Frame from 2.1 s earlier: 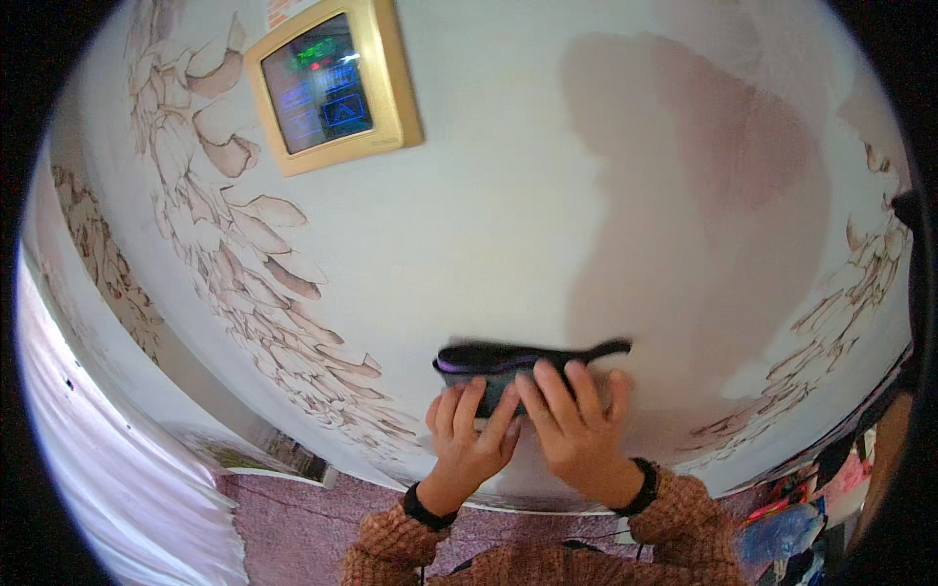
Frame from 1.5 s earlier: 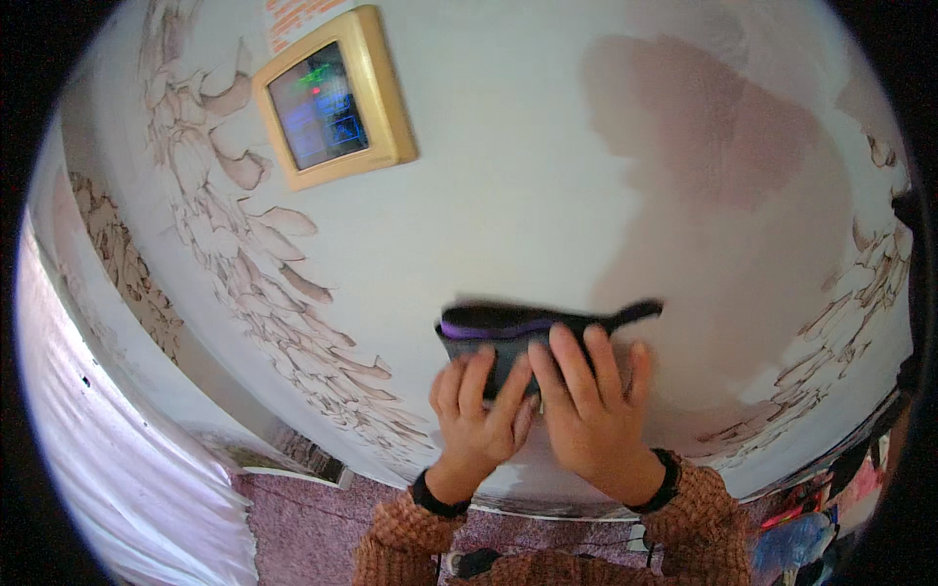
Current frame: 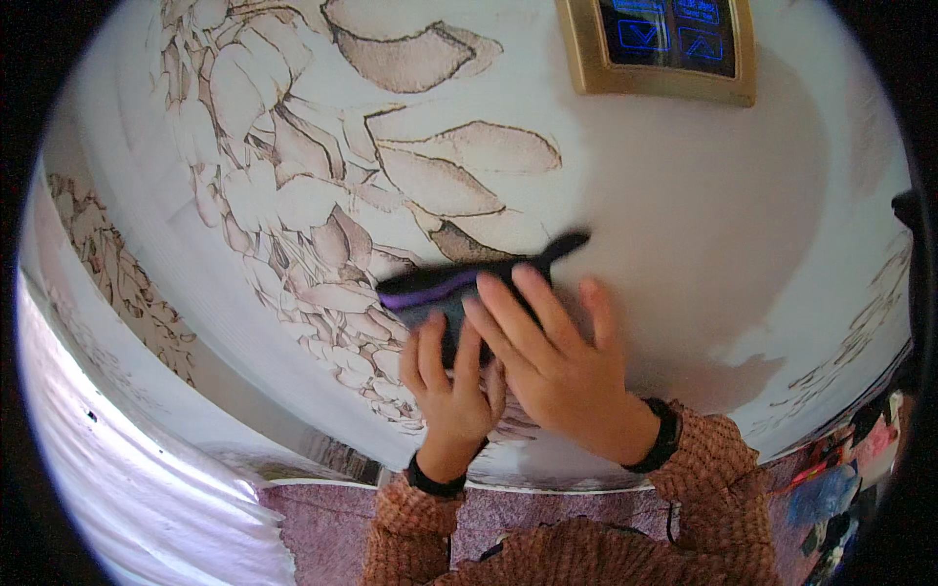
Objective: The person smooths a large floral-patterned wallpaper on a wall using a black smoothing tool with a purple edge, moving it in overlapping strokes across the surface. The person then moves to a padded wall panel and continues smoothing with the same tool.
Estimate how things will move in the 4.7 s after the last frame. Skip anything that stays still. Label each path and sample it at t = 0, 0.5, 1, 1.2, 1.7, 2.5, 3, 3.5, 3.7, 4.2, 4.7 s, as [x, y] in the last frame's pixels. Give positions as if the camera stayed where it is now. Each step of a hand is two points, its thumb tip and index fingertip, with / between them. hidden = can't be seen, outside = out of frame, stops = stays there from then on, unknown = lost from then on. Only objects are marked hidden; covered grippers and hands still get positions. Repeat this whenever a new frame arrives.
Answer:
folded gray and purple cloth with black trim: [463, 303] [488, 334] [526, 415] [519, 392] [497, 402] [470, 399] [445, 362] [426, 359] [401, 287] [386, 275] [391, 335]
left hand: [490, 358]/[468, 323] [508, 379]/[497, 352] [534, 441]/[529, 422] [532, 425]/[526, 407] [507, 433]/[497, 414] [485, 428]/[473, 407] [457, 403]/[449, 380] [445, 392]/[433, 365] [416, 346]/[403, 310] [403, 330]/[390, 293] [413, 373]/[402, 343]
right hand: [505, 363]/[486, 307] [531, 384]/[517, 341] [553, 440]/[541, 414] [547, 426]/[537, 399] [522, 431]/[509, 410] [490, 423]/[478, 405] [473, 397]/[453, 372] [454, 388]/[435, 362] [436, 332]/[410, 298] [427, 324]/[396, 281] [415, 368]/[396, 333]

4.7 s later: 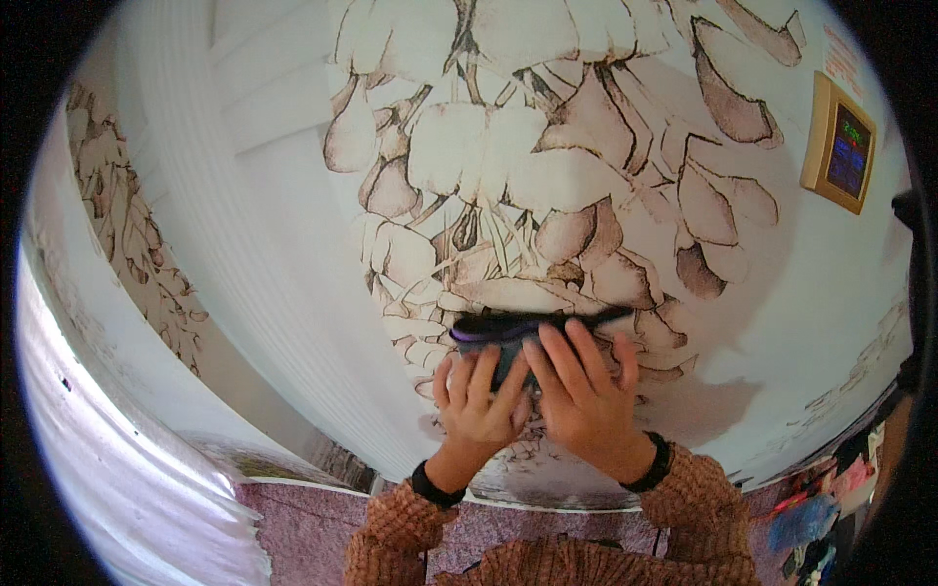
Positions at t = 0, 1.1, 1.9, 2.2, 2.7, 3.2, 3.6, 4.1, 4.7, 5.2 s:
folded gray and purple cloth with black trim: [514, 343] [564, 308] [641, 272] [615, 350] [525, 313] [399, 230] [404, 323] [392, 346] [430, 354] [470, 347]
left hand: [525, 384]/[523, 352] [558, 360]/[561, 312] [635, 353]/[647, 308] [619, 397]/[629, 364] [529, 371]/[532, 337] [421, 296]/[404, 249] [445, 365]/[421, 335] [425, 375]/[406, 354] [451, 393]/[432, 366] [479, 384]/[468, 362]
right hand: [544, 379]/[533, 341] [590, 355]/[583, 302] [679, 337]/[679, 291] [636, 388]/[630, 352] [551, 360]/[538, 314] [414, 287]/[408, 233] [399, 377]/[395, 332] [408, 378]/[395, 348] [448, 397]/[434, 365] [490, 388]/[486, 357]

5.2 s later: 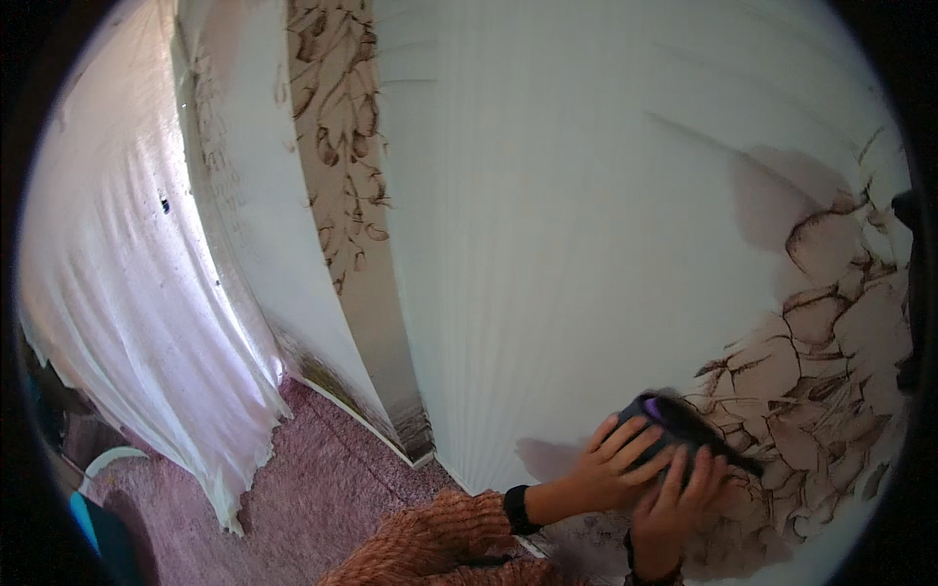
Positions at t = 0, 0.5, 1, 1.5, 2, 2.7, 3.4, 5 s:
folded gray and purple cloth with black trim: [674, 435] [640, 459] [581, 494] [574, 503] [572, 490] [546, 475] [564, 445] [659, 311]
left hand: [657, 471]/[669, 451] [616, 491]/[632, 476] [569, 519]/[583, 504] [559, 524]/[574, 510] [561, 514]/[573, 498] [541, 504]/[552, 483] [550, 472]/[563, 454] [622, 362]/[647, 331]
right hand: [665, 480]/[683, 452] [637, 499]/[644, 477] [586, 524]/[593, 504] [584, 533]/[587, 513] [580, 519]/[584, 500] [560, 502]/[560, 483] [567, 470]/[570, 451] [645, 374]/[670, 331]

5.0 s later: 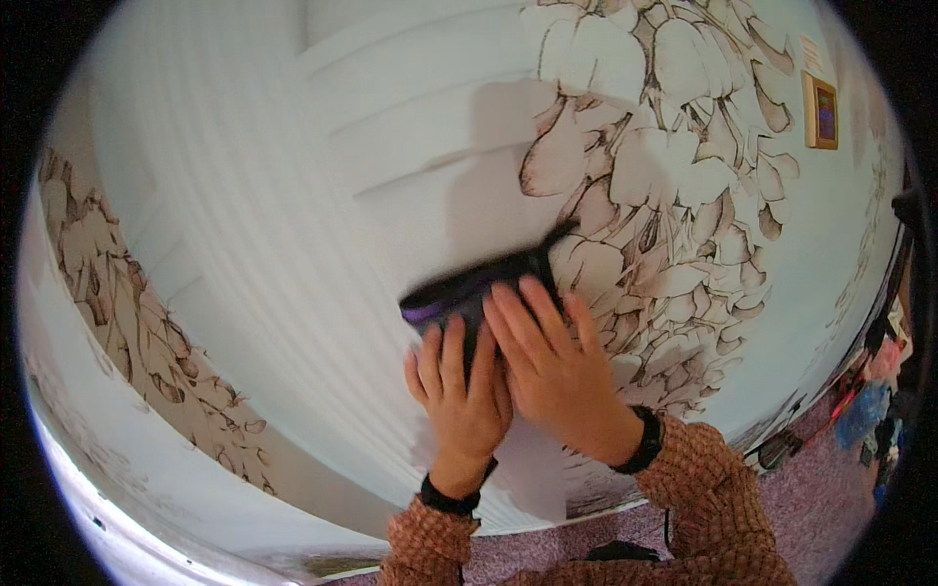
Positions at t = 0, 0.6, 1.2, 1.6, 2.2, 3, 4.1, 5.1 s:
folded gray and purple cloth with black trim: [481, 306] [496, 283] [555, 313] [567, 382] [535, 435] [459, 434] [511, 487] [562, 473]
left hand: [491, 360]/[486, 326] [505, 340]/[497, 303] [567, 371]/[564, 341] [571, 415]/[574, 397] [548, 453]/[547, 439] [473, 461]/[464, 444] [515, 509]/[517, 489] [565, 494]/[568, 472]
right hand: [513, 353]/[498, 313] [536, 341]/[528, 292] [588, 357]/[578, 320] [595, 409]/[581, 382] [580, 451]/[565, 431] [489, 458]/[475, 441] [544, 498]/[531, 488] [592, 479]/[581, 472]

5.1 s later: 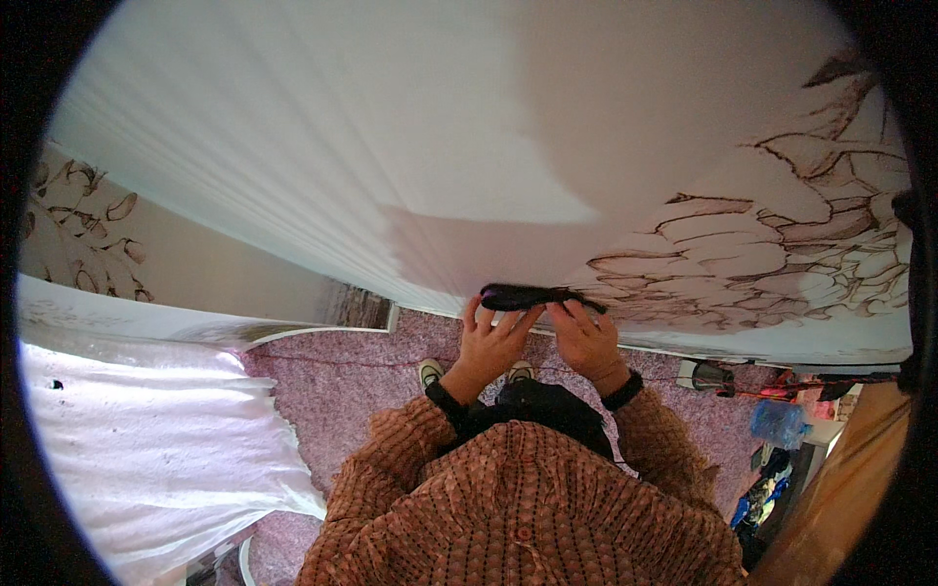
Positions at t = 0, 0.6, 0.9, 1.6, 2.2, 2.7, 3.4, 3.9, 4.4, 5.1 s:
folded gray and purple cloth with black trim: [529, 299] [458, 277] [425, 263] [413, 243] [397, 205] [409, 220] [351, 111] [300, 49] outside hidden
left hand: [522, 326]/[537, 303] [464, 307]/[467, 286] [439, 301]/[432, 275] [422, 289]/[414, 259] [403, 259]/[393, 231] [405, 266]/[400, 239] [357, 188]/[341, 154] [314, 139]/[291, 85] [324, 108]/[286, 11] unknown
right hand: [562, 326]/[553, 310] [493, 311]/[481, 289] [456, 301]/[444, 277] [443, 285]/[426, 256] [426, 258]/[413, 224] [440, 269]/[427, 235] [402, 200]/[379, 134] [360, 163]/[324, 69] [363, 125]/outside unknown

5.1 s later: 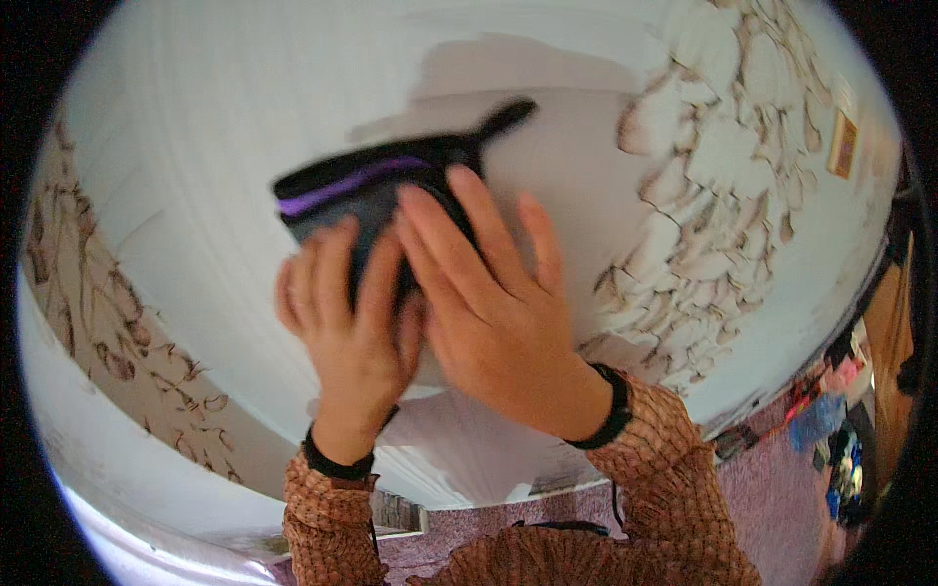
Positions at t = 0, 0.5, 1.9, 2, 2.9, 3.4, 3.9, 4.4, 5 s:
folded gray and purple cloth with black trim: [385, 220] [376, 290] [349, 336] [359, 350] [349, 372] [320, 367] [274, 337] [225, 286] [180, 288]
left hand: [401, 295]/[381, 242] [401, 350]/[378, 306] [372, 366]/[345, 331] [390, 392]/[368, 362] [382, 404]/[359, 377] [353, 393]/[326, 363] [308, 373]/[278, 338] [256, 334]/[225, 297] [210, 323]/[178, 296]
right hand: [442, 305]/[420, 238] [432, 363]/[424, 326] [403, 384]/[380, 341] [422, 406]/[399, 368] [397, 412]/[376, 383] [358, 401]/[332, 365] [312, 381]/[288, 340] [267, 342]/[246, 306] [218, 340]/[201, 310]

